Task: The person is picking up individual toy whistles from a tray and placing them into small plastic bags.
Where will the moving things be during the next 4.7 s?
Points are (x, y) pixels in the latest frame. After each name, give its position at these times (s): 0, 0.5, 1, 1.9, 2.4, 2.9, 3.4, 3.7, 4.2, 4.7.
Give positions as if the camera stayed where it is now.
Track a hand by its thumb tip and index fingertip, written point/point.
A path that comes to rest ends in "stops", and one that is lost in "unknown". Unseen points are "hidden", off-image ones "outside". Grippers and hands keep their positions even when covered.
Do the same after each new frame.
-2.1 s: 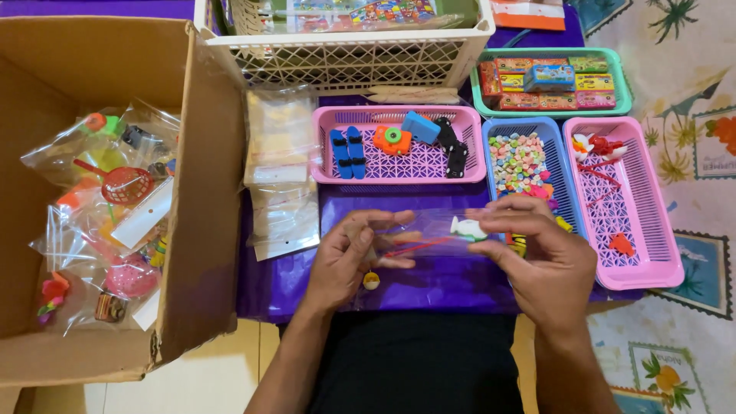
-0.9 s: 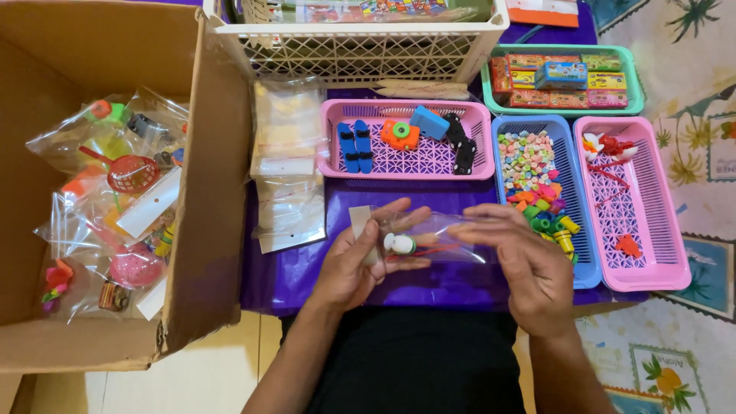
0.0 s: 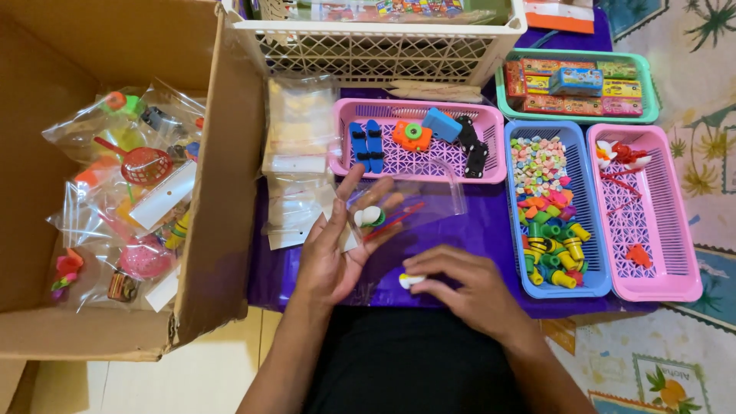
clear plastic bag with white header: (393, 209) (433, 231) (436, 239) (443, 251) (448, 256) (440, 252) (440, 255) (443, 253) (442, 258) (462, 250)
white and green toy whistle: (369, 217) (409, 240) (417, 246) (427, 260) (431, 262) (424, 259) (427, 264) (427, 263) (439, 263) (452, 262)
white and yellow toy whistle: (411, 279) (508, 232) (491, 236) (455, 246) (452, 251) (450, 254) (441, 259) (443, 249) (432, 255) (438, 249)
thin red plastic sticks: (393, 222) (430, 251) (437, 257) (437, 272) (437, 276) (442, 274) (448, 271) (451, 270) (467, 263) (485, 256)
left hand: (340, 202)/(359, 167) (386, 218)/(410, 194) (394, 224)/(421, 202) (415, 239)/(442, 228) (421, 243)/(441, 227) (420, 241)/(424, 236) (426, 246)/(426, 238) (423, 240)/(429, 232) (435, 249)/(444, 230) (418, 246)/(418, 234)
right hand: (410, 287)/(402, 272) (504, 240)/(522, 222) (488, 249)/(509, 230) (470, 266)/(476, 229) (460, 268)/(465, 240) (466, 269)/(463, 245) (463, 266)/(463, 251) (483, 254)/(472, 245) (491, 273)/(446, 257) (525, 242)/(519, 228)

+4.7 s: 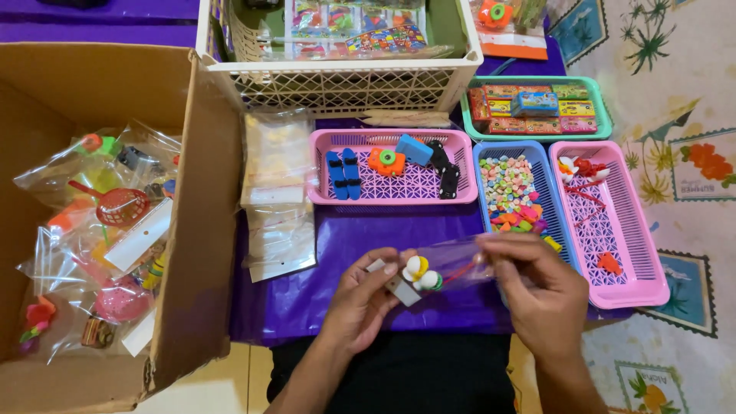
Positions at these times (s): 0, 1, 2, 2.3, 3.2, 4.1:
clear plastic bag with white header: (437, 268) (419, 257) (406, 276) (408, 274) (400, 291) (405, 295)
white and green toy whistle: (429, 281) (418, 272) (412, 287) (414, 289) (411, 308) (417, 308)
white and yellow toy whistle: (414, 269) (399, 269) (392, 284) (395, 286) (393, 308) (401, 310)
thin red plastic sticks: (459, 273) (438, 262) (429, 281) (432, 281) (427, 299) (432, 304)
left hand: (396, 267)/(396, 254) (377, 261)/(377, 258) (381, 267)/(385, 269) (381, 273)/(388, 258) (385, 280)/(387, 286) (391, 296)/(375, 252)
right hand: (494, 257)/(486, 244) (442, 260)/(445, 264) (435, 272)/(437, 273) (438, 271)/(440, 274) (418, 276)/(423, 278) (419, 271)/(426, 278)

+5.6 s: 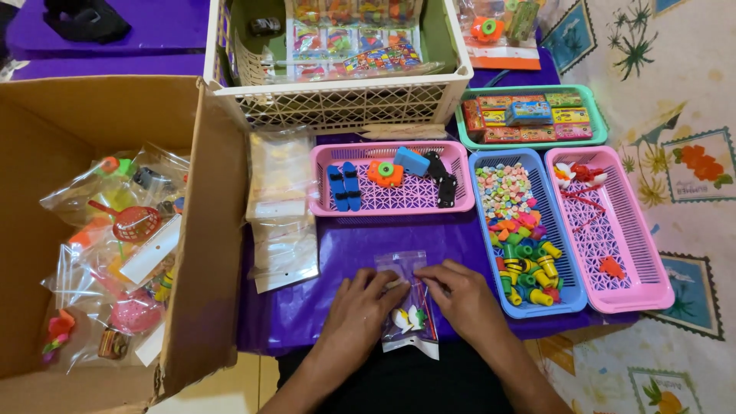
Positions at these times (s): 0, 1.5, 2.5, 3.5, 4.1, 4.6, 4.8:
left hand: (383, 309)/(407, 283) (373, 305)/(398, 273) (372, 309)/(395, 280) (375, 307)/(400, 277) (371, 315)/(398, 273) (369, 319)/(400, 277) (369, 322)/(400, 276)
right hand: (425, 283)/(415, 272) (416, 274)/(424, 273) (379, 262)/(385, 267) (402, 254)/(401, 254) (465, 218)/(464, 219) (415, 109)/(415, 116) (417, 115)/(415, 120)

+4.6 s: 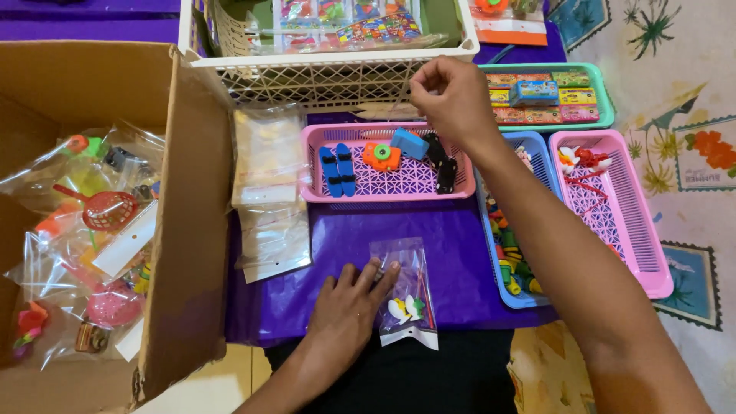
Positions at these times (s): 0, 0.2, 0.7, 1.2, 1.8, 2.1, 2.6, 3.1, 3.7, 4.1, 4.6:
left hand: (362, 309)/(396, 265) (363, 311)/(395, 264) (363, 305)/(396, 263) (368, 302)/(396, 262) (338, 302)/(373, 257) (359, 298)/(382, 254) (378, 270)/(358, 226) (377, 272)/(362, 229) (385, 265)/(366, 225) (388, 265)/(374, 226) (389, 263)/(378, 227)
right hand: (415, 86)/(415, 94) (416, 93)/(414, 98) (466, 113)/(438, 105) (451, 127)/(454, 103) (411, 258)/(425, 251) (424, 253)/(431, 248) (423, 256)/(425, 246) (418, 261)/(424, 238) (416, 264)/(419, 240) (410, 256)/(415, 232) (413, 256)/(411, 244)

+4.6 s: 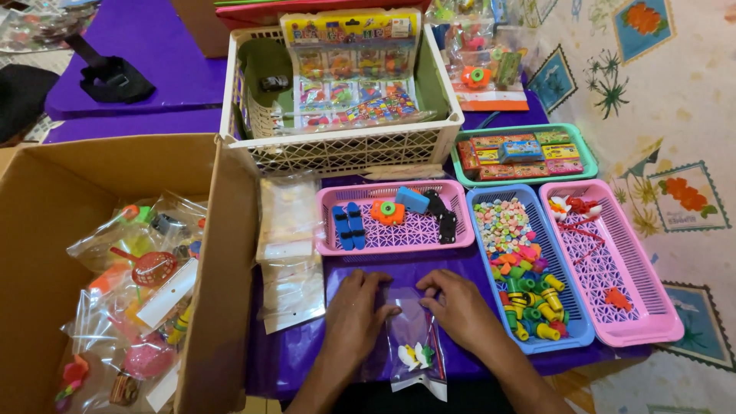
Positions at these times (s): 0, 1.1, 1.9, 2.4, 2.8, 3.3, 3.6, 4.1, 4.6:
left hand: (399, 310)/(388, 276) (397, 301)/(395, 288) (389, 299)/(389, 301) (389, 304)/(388, 308) (391, 306)/(390, 307) (390, 306)/(390, 309) (391, 309)/(392, 308) (388, 317)/(389, 307) (390, 328)/(398, 303)
right hand: (422, 302)/(419, 292) (426, 294)/(423, 288) (429, 295)/(421, 291) (433, 303)/(423, 297) (431, 306)/(425, 302) (431, 308)/(425, 302) (431, 312)/(426, 305) (443, 316)/(424, 293) (454, 328)/(429, 296)

